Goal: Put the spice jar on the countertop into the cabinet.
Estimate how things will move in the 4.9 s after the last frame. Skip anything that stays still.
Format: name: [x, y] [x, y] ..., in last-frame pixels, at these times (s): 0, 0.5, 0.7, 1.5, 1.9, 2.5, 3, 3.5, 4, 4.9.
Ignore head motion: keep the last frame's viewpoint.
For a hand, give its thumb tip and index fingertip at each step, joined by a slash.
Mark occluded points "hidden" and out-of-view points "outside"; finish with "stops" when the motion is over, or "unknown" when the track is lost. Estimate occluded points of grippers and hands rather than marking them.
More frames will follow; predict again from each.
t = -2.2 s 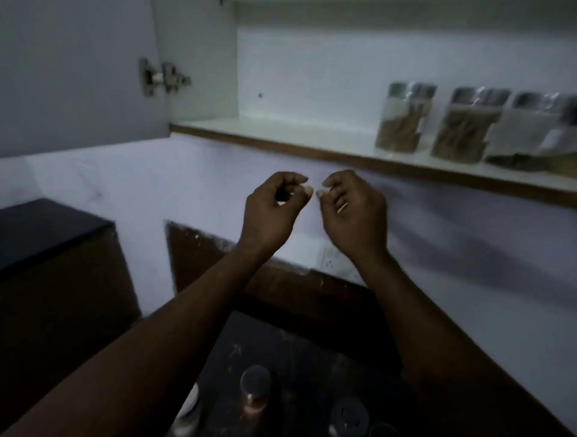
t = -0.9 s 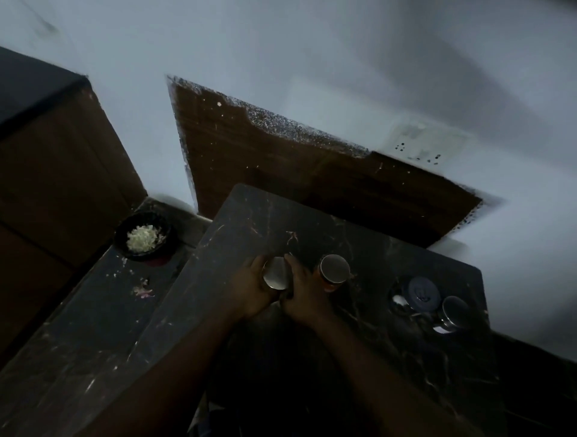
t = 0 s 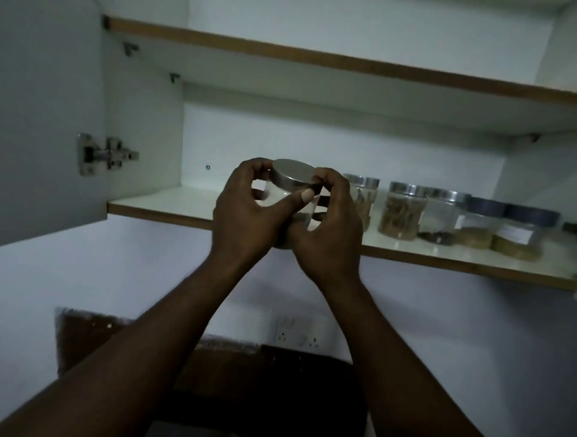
steel-lid jar of green fennel: [290, 200] [307, 196] [309, 195] [315, 199] stops
steel-lid jar of black pepper: outside outside outside outside outside outside outside [352, 426] [279, 262] [277, 190]
left hand: [309, 188]/[276, 162] [315, 193]/[297, 177] [312, 192]/[292, 185] [317, 212]/[303, 204] outside outside outside outside/[340, 393] [276, 275]/[253, 232] [277, 202]/[259, 179]
right hand: [290, 216]/[318, 172] [309, 202]/[328, 167] [312, 197]/[332, 164] [330, 227]/[342, 208] outside outside outside outside/[377, 402] [250, 296]/[315, 236] [282, 206]/[295, 198]

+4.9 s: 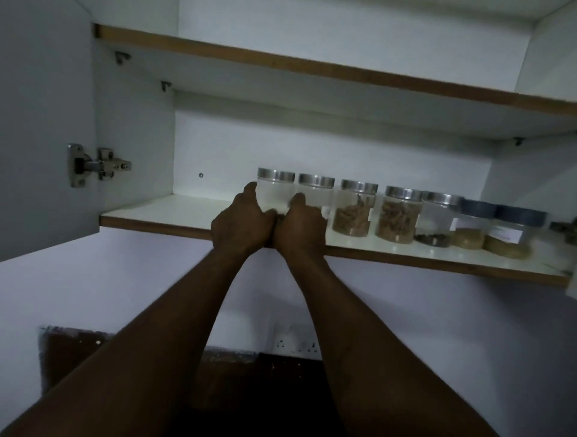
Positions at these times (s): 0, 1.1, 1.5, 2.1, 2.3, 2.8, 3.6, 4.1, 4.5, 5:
steel-lid jar of red chilli powder: hidden outside outside [201, 420] [188, 328] [214, 184] [225, 189] stops
left hand: [276, 209]/[258, 186] outside outside outside/[182, 401] [196, 341]/[162, 305] [206, 189]/[187, 154] [225, 199]/[203, 181] outside/[306, 419] outside outside
right hand: [282, 213]/[294, 204] outside outside outside/[227, 392] [172, 360]/[218, 288] [212, 196]/[243, 146] [225, 202]/[243, 182] [315, 433]/[309, 419] outside outside

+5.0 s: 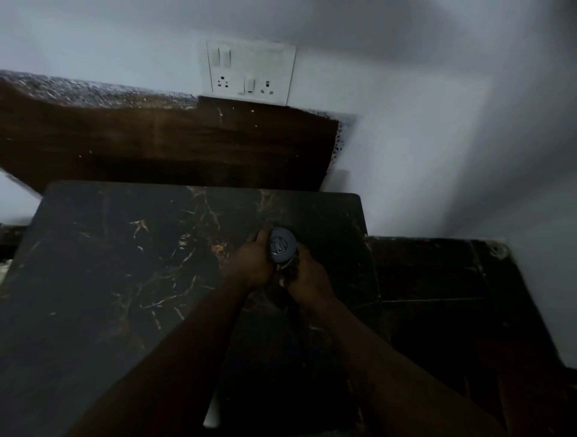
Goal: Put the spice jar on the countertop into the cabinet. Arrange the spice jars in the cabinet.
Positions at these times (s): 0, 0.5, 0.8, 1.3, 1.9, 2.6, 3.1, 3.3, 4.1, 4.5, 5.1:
grey-lid jar of dark spice: [282, 250] [167, 208] outside hidden hidden hidden hidden hidden hidden hidden hidden
left hand: [277, 262]/[268, 226] [167, 216]/[130, 176] unknown
right hand: [277, 276]/[294, 244] [150, 251]/[193, 192] outside unknown

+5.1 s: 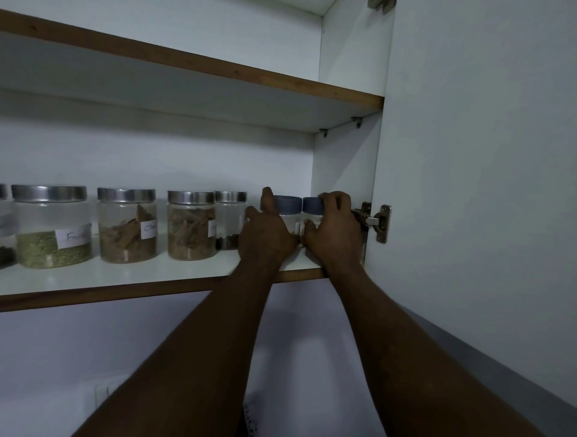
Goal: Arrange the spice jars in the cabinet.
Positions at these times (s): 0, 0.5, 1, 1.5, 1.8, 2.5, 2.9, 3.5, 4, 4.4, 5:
steel-lid jar of cinnamon bark: [191, 225] [191, 225] [191, 225] [191, 225] [191, 225] [191, 225] [191, 225] [191, 225] [164, 217] [163, 217] [169, 219]
left hand: [306, 231]/[264, 189] [307, 239]/[258, 192] [295, 240]/[253, 203] [298, 241]/[256, 214] [251, 245]/[233, 246] [239, 234]/[209, 221] [250, 242]/[213, 223] [255, 242]/[222, 223] [184, 244]/[173, 240] [171, 236]/[163, 233] [186, 234]/[175, 233]
right hand: [308, 222]/[322, 196] [313, 229]/[309, 190] [309, 224]/[298, 192] [315, 223]/[307, 187] [289, 222]/[285, 195] [241, 230]/[242, 189] [250, 215]/[241, 186] [254, 211]/[247, 184] [208, 215]/[203, 188] [196, 227]/[191, 184] [206, 216]/[197, 187]

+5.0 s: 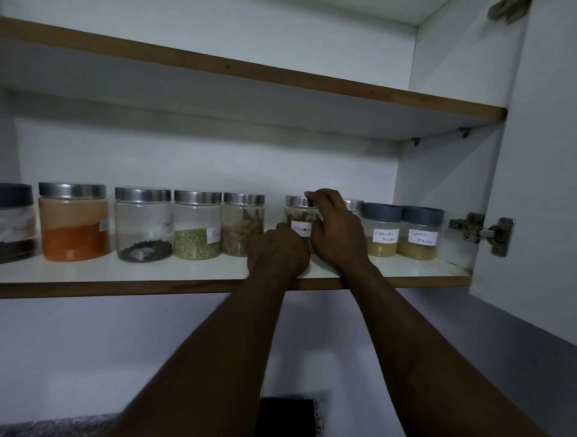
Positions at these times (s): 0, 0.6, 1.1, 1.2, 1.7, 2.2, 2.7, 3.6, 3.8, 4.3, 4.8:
steel-lid jar of green fennel: [197, 225] [197, 225] [197, 225] [197, 225] [197, 225] [197, 225] [197, 225] [199, 218] [206, 219] [224, 221] [228, 221]
steel-lid jar of cinnamon bark: [243, 223] [243, 223] [245, 222] [245, 223] [259, 224] [266, 223] [269, 223] [276, 220] stops
left hand: [300, 237]/[286, 235] [301, 242]/[294, 241] [237, 243]/[228, 238] [239, 240]/[225, 232] [269, 234]/[251, 231] [280, 238]/[264, 229] [275, 240]/[263, 235] [202, 252]/[183, 238] [200, 250]/[182, 235] [213, 247]/[199, 234] [213, 246]/[198, 236]
right hand: [317, 221]/[310, 194] [315, 220]/[315, 191] [276, 230]/[267, 186] [273, 231]/[261, 187] [283, 219]/[268, 191] [268, 213]/[265, 191] [269, 213]/[269, 190] [224, 216]/[222, 174] [220, 228]/[214, 186] [225, 214]/[218, 186] [224, 210]/[225, 182]

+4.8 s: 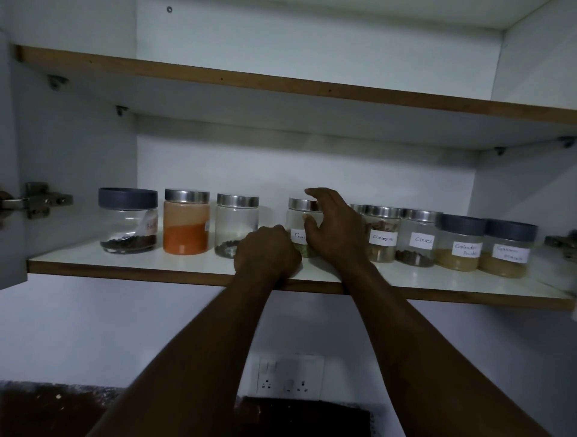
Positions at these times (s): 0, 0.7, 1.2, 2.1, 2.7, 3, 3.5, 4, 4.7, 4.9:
steel-lid jar of black pepper: [236, 224] [244, 219] [259, 222] [258, 225] [258, 219] stops
steel-lid jar of red chilli powder: [187, 222] [187, 222] [187, 222] [186, 218] [194, 219] [209, 221] [220, 221] stops
left hand: [295, 249]/[280, 239] [258, 237]/[222, 220] [266, 252]/[241, 235] [216, 237]/[211, 238] [210, 243]/[163, 216] [222, 244]/[176, 214] [229, 244]/[204, 226] [233, 244]/[205, 227] [153, 238]/[111, 211] [146, 226]/[96, 203]
right hand: [308, 217]/[309, 191] [264, 224]/[260, 190] [276, 217]/[267, 191] [272, 210]/[263, 196] [215, 224]/[211, 186] [226, 217]/[213, 189] [232, 212]/[222, 188] [228, 211]/[225, 184] [168, 230]/[151, 183] [154, 226]/[146, 177]

